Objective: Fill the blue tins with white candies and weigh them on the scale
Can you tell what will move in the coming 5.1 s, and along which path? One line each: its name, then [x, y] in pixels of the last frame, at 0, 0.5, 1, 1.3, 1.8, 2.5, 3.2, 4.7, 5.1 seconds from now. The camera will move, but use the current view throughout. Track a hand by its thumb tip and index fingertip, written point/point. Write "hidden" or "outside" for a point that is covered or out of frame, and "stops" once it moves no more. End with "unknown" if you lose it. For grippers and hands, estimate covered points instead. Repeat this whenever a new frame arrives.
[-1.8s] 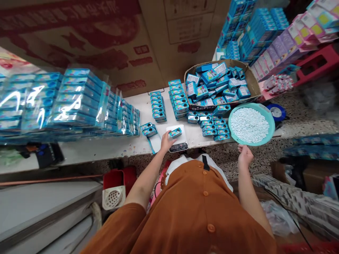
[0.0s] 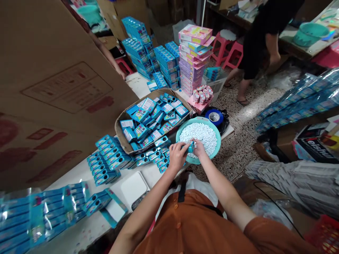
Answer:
blue candy tin: [190, 147] [182, 146] [129, 196] [122, 197] [126, 193] stops
handful of white candies: hidden [196, 147] [197, 150] [193, 158] [195, 175] [184, 179] [186, 180] [142, 194] [140, 195]
left hand: [186, 152]/[191, 144] [181, 151]/[178, 145] [134, 198]/[127, 201] [126, 199]/[118, 201] [129, 198]/[120, 193] [120, 227]/[111, 223] [124, 210]/[114, 205] [141, 203]/[142, 199] [137, 200]/[139, 195]

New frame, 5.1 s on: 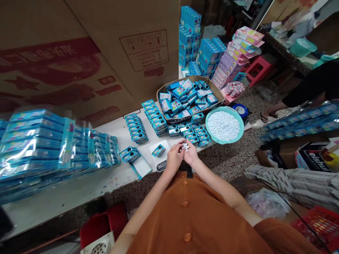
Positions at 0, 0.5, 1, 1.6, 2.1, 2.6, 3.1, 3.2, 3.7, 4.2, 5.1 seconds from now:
blue candy tin: [158, 150] [158, 150] [158, 150] [158, 150] [158, 150] [158, 150] [159, 151] [160, 149] [135, 164] [136, 160] [134, 159]
handful of white candies: [185, 147] [185, 147] [185, 147] [187, 148] [187, 148] [188, 148] [188, 150] [188, 150] [183, 151] [185, 150] [198, 148]
left hand: [183, 149]/[184, 147] [183, 150]/[184, 147] [179, 150]/[179, 148] [160, 149]/[161, 147] [161, 148]/[159, 146] [144, 158]/[145, 158] [159, 155]/[152, 149] [161, 155]/[157, 148] [130, 171]/[130, 163] [132, 164]/[131, 158] [177, 137]/[175, 130]
right hand: [186, 138]/[184, 141] [185, 139]/[184, 141] [185, 141]/[184, 141] [188, 142]/[187, 142] [188, 142]/[187, 141] [189, 142]/[188, 142] [188, 143]/[187, 143] [188, 144]/[187, 144] [183, 146]/[182, 145] [186, 145]/[184, 145] [199, 144]/[198, 142]

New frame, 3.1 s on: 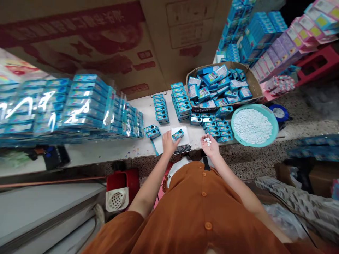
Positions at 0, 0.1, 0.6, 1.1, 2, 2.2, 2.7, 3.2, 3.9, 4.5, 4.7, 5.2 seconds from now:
blue candy tin: [177, 135] [178, 134] [153, 140] [154, 136] stops
blue candy tin: [196, 120] [196, 120] [196, 120] [196, 120] [196, 119] [196, 121] [187, 128] [178, 134] stops
handful of white candies: [208, 141] [208, 141] [202, 141] [204, 141] [219, 142] [224, 143] [224, 143] [217, 144] [203, 145] [186, 127] [183, 127] [179, 128]
left hand: [178, 138]/[173, 131] [180, 139]/[177, 132] [151, 145]/[151, 139] [152, 140]/[152, 134] [197, 126]/[197, 118] [195, 123]/[197, 121] [187, 131]/[186, 124] [179, 137]/[177, 130] [168, 160]/[162, 156] [163, 167]/[159, 165] [162, 170]/[159, 168] [162, 171]/[159, 169]
right hand: [209, 135]/[209, 135] [209, 135]/[209, 135] [203, 136]/[202, 135] [206, 136]/[204, 135] [220, 138]/[220, 136] [225, 139]/[225, 137] [225, 138]/[224, 136] [219, 139]/[218, 137] [204, 140]/[202, 140] [189, 121]/[184, 123] [186, 119]/[181, 123] [183, 120]/[177, 126]

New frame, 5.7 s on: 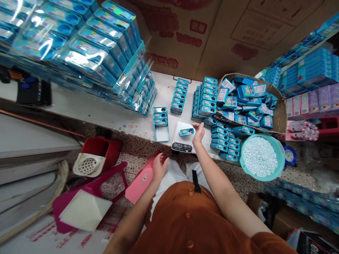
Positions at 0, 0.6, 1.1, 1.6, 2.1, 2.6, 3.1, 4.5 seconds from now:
handful of white candies: hidden hidden hidden hidden hidden [261, 160] [209, 134] [196, 127]
left hand: [168, 159]/[163, 154] [188, 149]/[187, 150] [177, 164]/[179, 166] [188, 172]/[190, 176] [187, 174]/[188, 178] [183, 167]/[183, 170] [173, 152]/[170, 149] [184, 136]/[181, 128]
right hand: [203, 123]/[194, 125] [243, 153]/[233, 154] [257, 161]/[256, 161] [250, 160]/[252, 158] [266, 157]/[260, 160] [262, 157]/[262, 155] [213, 128]/[211, 131] [205, 123]/[195, 126]

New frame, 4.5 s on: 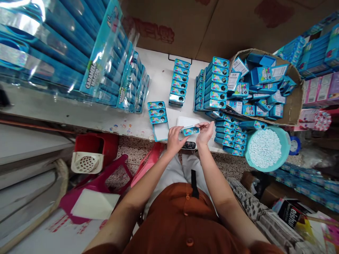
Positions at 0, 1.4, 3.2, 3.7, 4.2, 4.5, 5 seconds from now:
left hand: [188, 136]/[184, 128] [191, 171]/[186, 166] [185, 137]/[185, 135] [186, 135]/[186, 134] [191, 157]/[191, 158] [199, 184]/[200, 184] [201, 147]/[200, 145]
right hand: [214, 122]/[201, 125] [261, 161]/[261, 158] [204, 165]/[202, 164] [203, 164]/[201, 163] [199, 163]/[197, 162] [210, 171]/[207, 169] [235, 186]/[229, 182]

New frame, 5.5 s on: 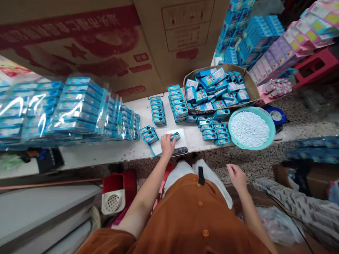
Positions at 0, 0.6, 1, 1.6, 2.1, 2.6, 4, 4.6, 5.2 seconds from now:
blue candy tin: [174, 137] [175, 137] [175, 137] [175, 137] [175, 137] [174, 137] [177, 137] [197, 146] [197, 148]
left hand: [175, 138]/[173, 135] [170, 169]/[170, 169] [174, 171]/[173, 171] [172, 169]/[173, 169] [172, 170]/[173, 170] [173, 142]/[170, 138] [177, 140]/[176, 136] [198, 154]/[202, 145] [198, 155]/[202, 147]
right hand: [229, 167]/[226, 167] [236, 139]/[237, 137] [237, 138]/[236, 137] [239, 138]/[237, 138] [239, 139]/[237, 138] [243, 142]/[239, 140] [229, 139]/[226, 138] [206, 135]/[203, 135] [205, 137]/[204, 137]

